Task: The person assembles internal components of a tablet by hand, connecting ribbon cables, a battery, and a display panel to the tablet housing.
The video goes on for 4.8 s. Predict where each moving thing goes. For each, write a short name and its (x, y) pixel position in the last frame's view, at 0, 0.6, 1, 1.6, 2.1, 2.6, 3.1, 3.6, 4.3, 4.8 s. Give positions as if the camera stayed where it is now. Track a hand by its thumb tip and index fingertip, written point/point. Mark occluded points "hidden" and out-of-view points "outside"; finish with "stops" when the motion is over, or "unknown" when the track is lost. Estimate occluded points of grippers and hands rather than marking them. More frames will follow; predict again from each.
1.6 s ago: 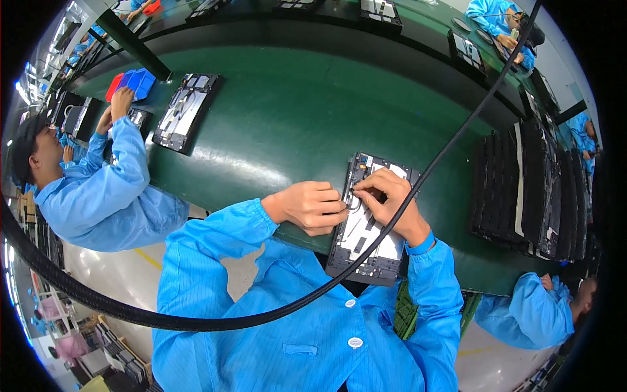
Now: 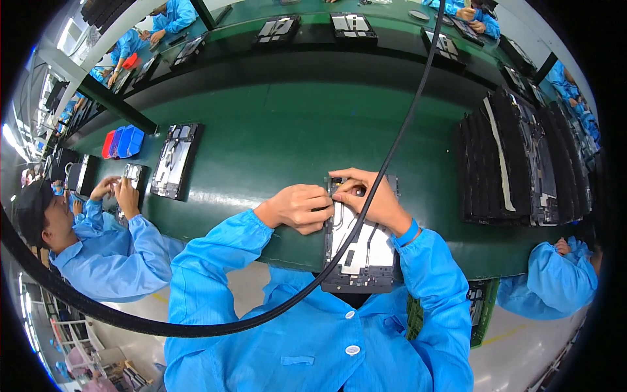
open tablet assembly with black frame: (361, 235) (356, 231) (351, 230) (361, 231) (368, 218) (337, 94) (277, 85) stops
open tablet assembly with black frame: (537, 162) (537, 162) (537, 162) (537, 162) (529, 149) (531, 142) (496, 150) (357, 219) (357, 228) (359, 229)
left hand: (321, 219)/(330, 210) (318, 204)/(332, 197) (320, 207)/(333, 200) (326, 206)/(336, 198) (346, 287)/(370, 258) (332, 130)/(342, 106) (318, 177)/(323, 153) (326, 197)/(337, 160) (322, 203)/(344, 161) (326, 212)/(346, 163)
right hand: (337, 197)/(333, 175) (340, 192)/(339, 166) (341, 191)/(346, 173) (372, 182)/(380, 154) (523, 199)/(543, 179) (541, 204)/(555, 170) (479, 251)/(477, 224) (327, 274)/(323, 254) (358, 180)/(360, 171) (357, 186)/(365, 182)

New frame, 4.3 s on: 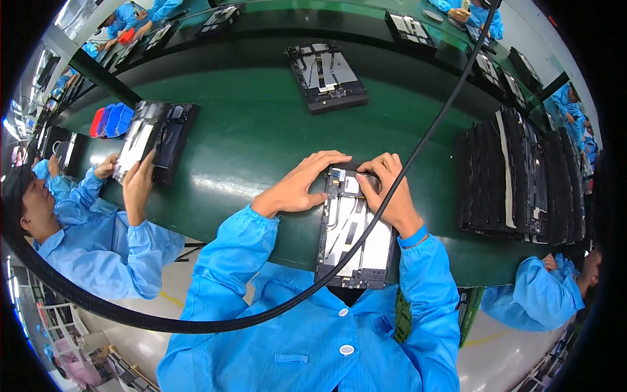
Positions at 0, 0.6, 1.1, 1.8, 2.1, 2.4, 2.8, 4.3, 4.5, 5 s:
left hand: (322, 198)/(349, 157) (325, 208)/(351, 159) (326, 207)/(362, 174) (320, 212)/(335, 205) (324, 215)/(331, 203) (331, 216)/(333, 200) (331, 211)/(336, 197) (363, 247)/(379, 234) (367, 239)/(382, 222) (370, 237)/(384, 220)
right hand: (361, 178)/(364, 169) (359, 184)/(368, 181) (362, 193)/(369, 189) (367, 204)/(376, 200) (369, 205)/(376, 202) (369, 212)/(374, 207) (368, 203)/(374, 201) (395, 207)/(401, 208) stops

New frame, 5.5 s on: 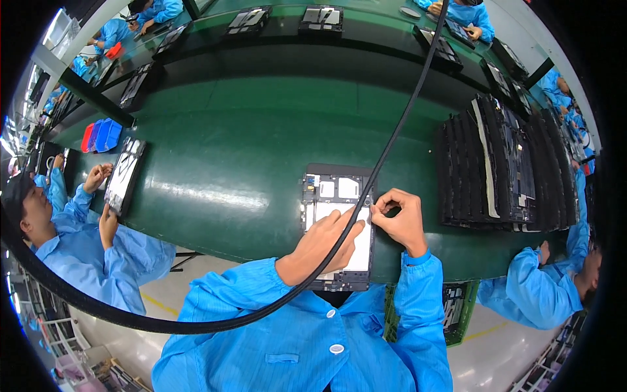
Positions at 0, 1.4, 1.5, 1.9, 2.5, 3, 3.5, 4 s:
left hand: (347, 240)/(359, 222) (343, 229)/(351, 218) (343, 227)/(349, 219) (344, 225)/(349, 218) (337, 210)/(343, 186) (292, 260)/(301, 253) (292, 258)/(302, 251) (293, 244)/(302, 236)
right hand: (372, 211)/(378, 209) (354, 190)/(353, 179) (360, 194)/(357, 173) (365, 207)/(357, 175) (368, 204)/(363, 170) (319, 248)/(319, 240) (319, 234)/(314, 228) (314, 224)/(311, 218)

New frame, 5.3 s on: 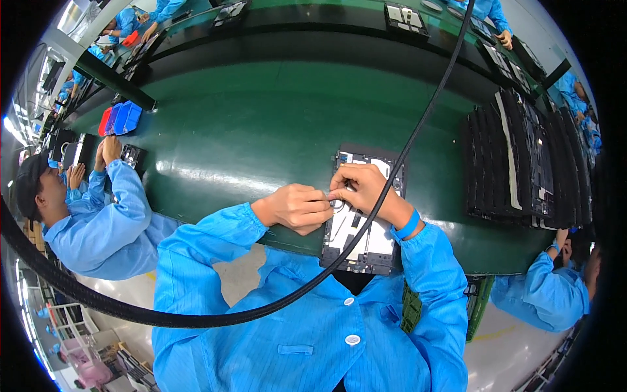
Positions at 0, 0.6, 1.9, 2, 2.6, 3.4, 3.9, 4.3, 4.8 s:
open tablet assembly with black frame: (364, 211) (371, 210) (369, 209) (369, 209) (367, 211) (362, 209) (356, 208) (350, 208) (342, 204)
left hand: (318, 215)/(329, 211) (315, 217)/(327, 211) (316, 211)/(330, 204) (316, 211)/(330, 205) (320, 195)/(332, 191) (321, 194)/(335, 187) (323, 190)/(335, 184) (322, 191)/(337, 182) (324, 191)/(339, 181)
right hand: (330, 195)/(336, 187) (337, 186)/(338, 179) (335, 183)/(338, 173) (336, 183)/(338, 173) (340, 179)/(340, 168) (342, 174)/(342, 162) (343, 174)/(342, 162) (345, 177)/(344, 163) (349, 174)/(345, 157)

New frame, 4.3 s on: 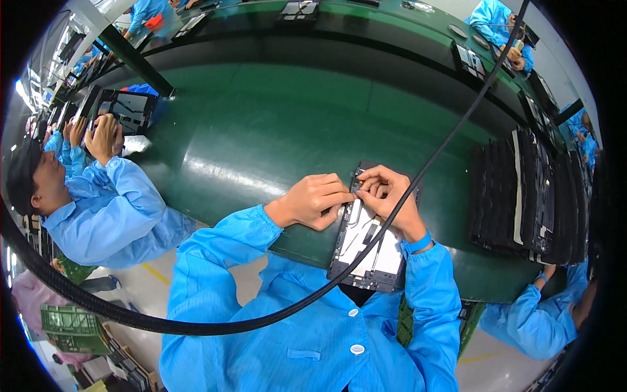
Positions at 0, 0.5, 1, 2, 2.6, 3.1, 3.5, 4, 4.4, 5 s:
open tablet assembly with black frame: (373, 228) (372, 227) (366, 225) (141, 143) stops
open tablet assembly with black frame: (539, 191) (539, 191) (539, 191) (557, 178) (386, 220) (373, 229) stops
left hand: (335, 204)/(351, 197) (337, 204)/(353, 196) (337, 289)/(365, 277) (354, 136)/(372, 119) (347, 171)/(363, 155) (350, 194)/(375, 160) (344, 206)/(374, 168) (347, 204)/(374, 171) stops
right hand: (359, 193)/(360, 179) (363, 190)/(361, 173) (445, 223)/(464, 206) (549, 240)/(565, 221) (353, 272)/(342, 246) (393, 198)/(386, 180) (376, 189)/(381, 183) stops

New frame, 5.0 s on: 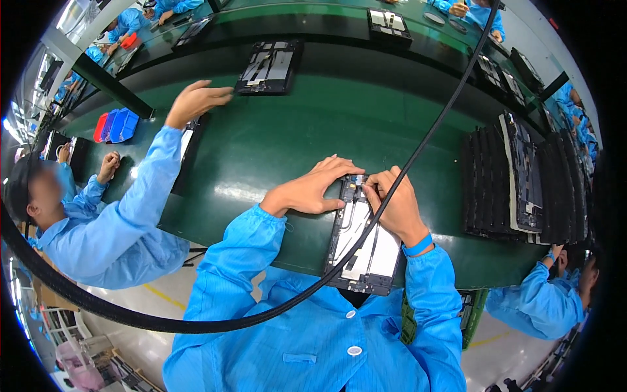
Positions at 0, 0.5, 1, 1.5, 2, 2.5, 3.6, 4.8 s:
left hand: (339, 207)/(361, 173) (338, 207)/(361, 174) (339, 207)/(365, 175) (338, 204)/(347, 186) (333, 212)/(341, 205) (347, 216)/(348, 199) (367, 250)/(371, 242) (381, 242)/(393, 228)
right hand: (367, 190)/(373, 188) (367, 195)/(375, 192) (367, 201)/(375, 199) (366, 209)/(375, 205) (366, 208)/(374, 205) (366, 206)/(373, 202) (397, 212)/(407, 216) (404, 219)/(417, 221)

